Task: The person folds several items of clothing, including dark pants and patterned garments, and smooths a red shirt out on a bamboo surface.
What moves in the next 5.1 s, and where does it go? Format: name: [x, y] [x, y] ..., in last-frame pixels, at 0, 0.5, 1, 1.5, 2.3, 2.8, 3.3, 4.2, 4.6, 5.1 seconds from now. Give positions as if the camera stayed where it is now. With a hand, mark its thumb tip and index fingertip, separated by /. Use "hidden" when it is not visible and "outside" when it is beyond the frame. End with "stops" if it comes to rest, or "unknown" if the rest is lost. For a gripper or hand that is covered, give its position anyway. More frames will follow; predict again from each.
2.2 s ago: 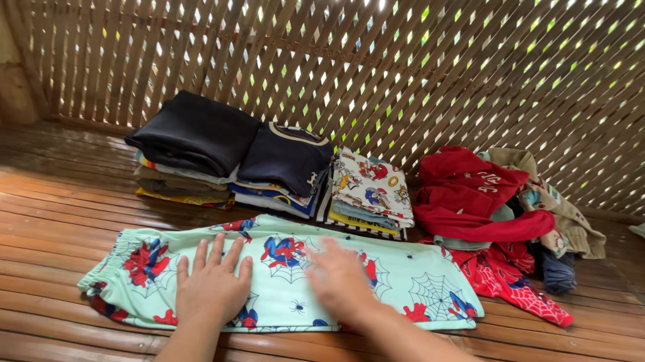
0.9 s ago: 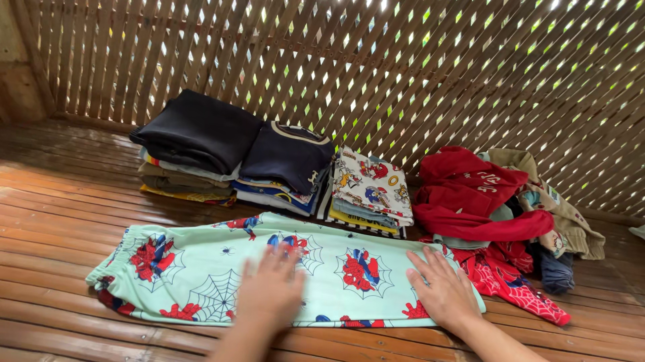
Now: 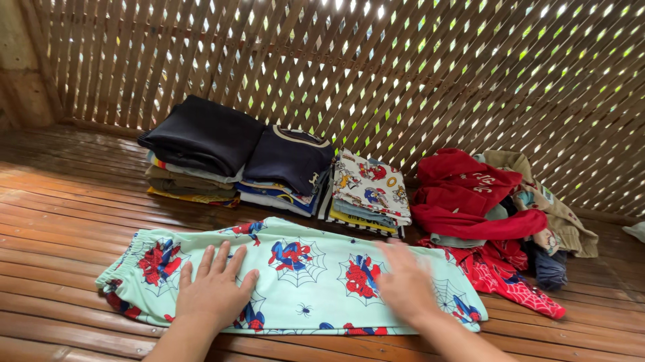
mint green Spider-Man pants: [291, 281] [291, 281] [291, 281] [291, 281] [291, 281] [291, 281] [291, 281] [291, 281] [277, 285] [260, 284]
left hand: [253, 274]/[241, 248] [257, 280]/[238, 249] [307, 260]/[302, 234] [288, 241]/[278, 222] [208, 252]/[193, 231] [327, 279]/[320, 254] [259, 265]/[250, 241] [259, 264]/[237, 245] [269, 266]/[248, 249] [330, 259]/[304, 263]
right hand: [382, 276]/[379, 242] [354, 279]/[355, 258] [401, 271]/[404, 250] [401, 270]/[404, 250] [399, 270]/[403, 251] [400, 271]/[404, 251] [323, 271]/[320, 245] [423, 279]/[461, 276] [418, 265]/[429, 254] [377, 233]/[371, 236]

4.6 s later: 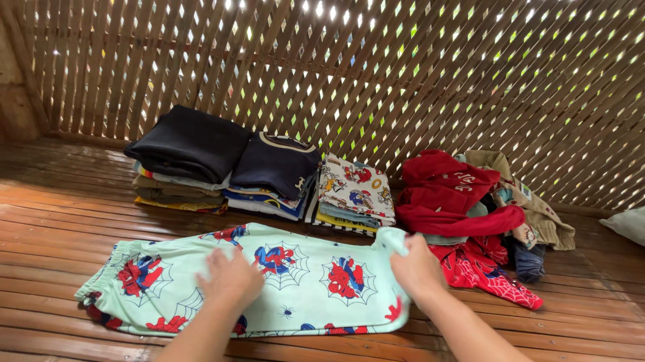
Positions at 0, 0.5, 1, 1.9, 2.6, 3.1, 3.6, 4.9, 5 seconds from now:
mint green Spider-Man pants: [258, 283] [242, 282] [237, 286] [263, 293] stops
left hand: [253, 265]/[233, 250] [313, 257]/[288, 262] [289, 253]/[287, 255] [274, 275]/[278, 251] [307, 301]/[302, 264] [308, 285]/[303, 258] [309, 288]/[302, 262] [306, 282]/[300, 257] [307, 283]/[300, 257]
right hand: [398, 260]/[410, 249] [356, 229]/[352, 232] [338, 250]/[331, 246] [321, 275]/[322, 253] [305, 276]/[303, 254] [362, 275]/[373, 253] [335, 291]/[337, 267] [361, 266]/[370, 246] [325, 267]/[327, 237]

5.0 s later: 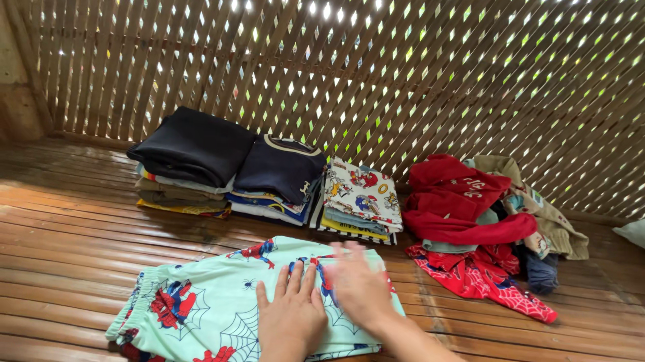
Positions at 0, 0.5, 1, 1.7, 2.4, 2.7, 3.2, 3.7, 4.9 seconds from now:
left hand: [316, 291]/[308, 264] [317, 293]/[310, 266] [316, 290]/[309, 263] [315, 290]/[309, 263] [320, 310]/[305, 267] [316, 291]/[311, 264] [316, 290]/[310, 263] [326, 303]/[315, 264] [320, 289]/[312, 262]
right hand: [334, 274]/[336, 243] [336, 278]/[335, 258] [366, 281]/[377, 259] [348, 284]/[350, 261] [307, 265]/[307, 255] [338, 261]/[338, 251] [375, 272]/[376, 260] [305, 271]/[303, 258] [369, 258]/[358, 262]

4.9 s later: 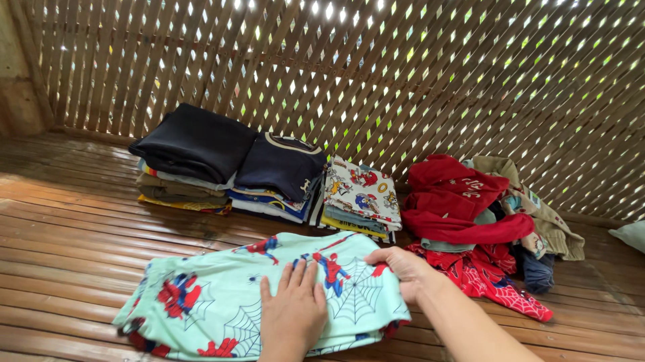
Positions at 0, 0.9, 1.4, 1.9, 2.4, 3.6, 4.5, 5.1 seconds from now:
mint green Spider-Man pants: [270, 297] [310, 298] [300, 298] [313, 303] [313, 303] [318, 305] [324, 309] [327, 306]
left hand: [316, 289]/[309, 262] [240, 267]/[234, 253] [236, 262]/[239, 256] [256, 255]/[240, 245] [307, 293]/[300, 266] [294, 309]/[268, 253] [308, 285]/[288, 250] [324, 306]/[293, 259]
right hand: [364, 259]/[354, 264] [311, 243]/[300, 220] [301, 257]/[290, 236] [299, 293]/[299, 266] [329, 292]/[334, 264] [350, 283]/[349, 267] [327, 255]/[333, 254] [324, 252]/[330, 236]

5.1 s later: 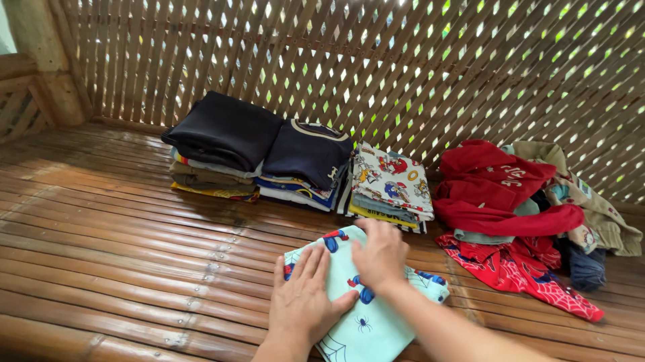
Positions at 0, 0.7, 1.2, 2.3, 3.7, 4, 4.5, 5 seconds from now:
left hand: [356, 294]/[323, 246] [353, 291]/[313, 244] [332, 276]/[299, 240] [375, 278]/[368, 253] [384, 281]/[379, 253] [329, 264]/[325, 240] [310, 265]/[295, 239] [318, 268]/[297, 242]
right hand: [355, 240]/[361, 223] [351, 263]/[346, 240] [354, 255]/[353, 237] [399, 271]/[405, 251] [390, 274]/[390, 249] [390, 273]/[391, 250] [319, 271]/[316, 255] [384, 277]/[386, 252]

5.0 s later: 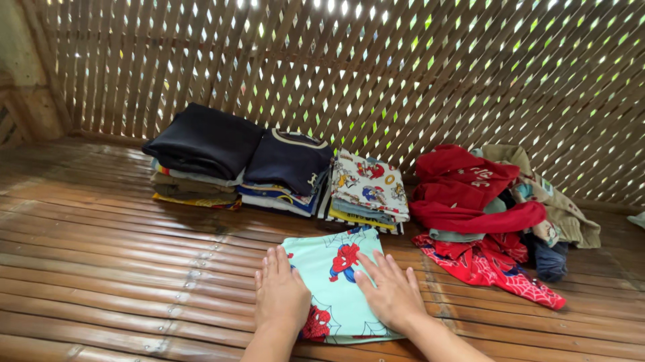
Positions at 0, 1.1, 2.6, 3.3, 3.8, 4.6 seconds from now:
right hand: [358, 275]/[360, 252] [356, 274]/[360, 252] [309, 274]/[308, 251] [306, 270]/[314, 248] [309, 264]/[318, 241] [315, 272]/[319, 244]

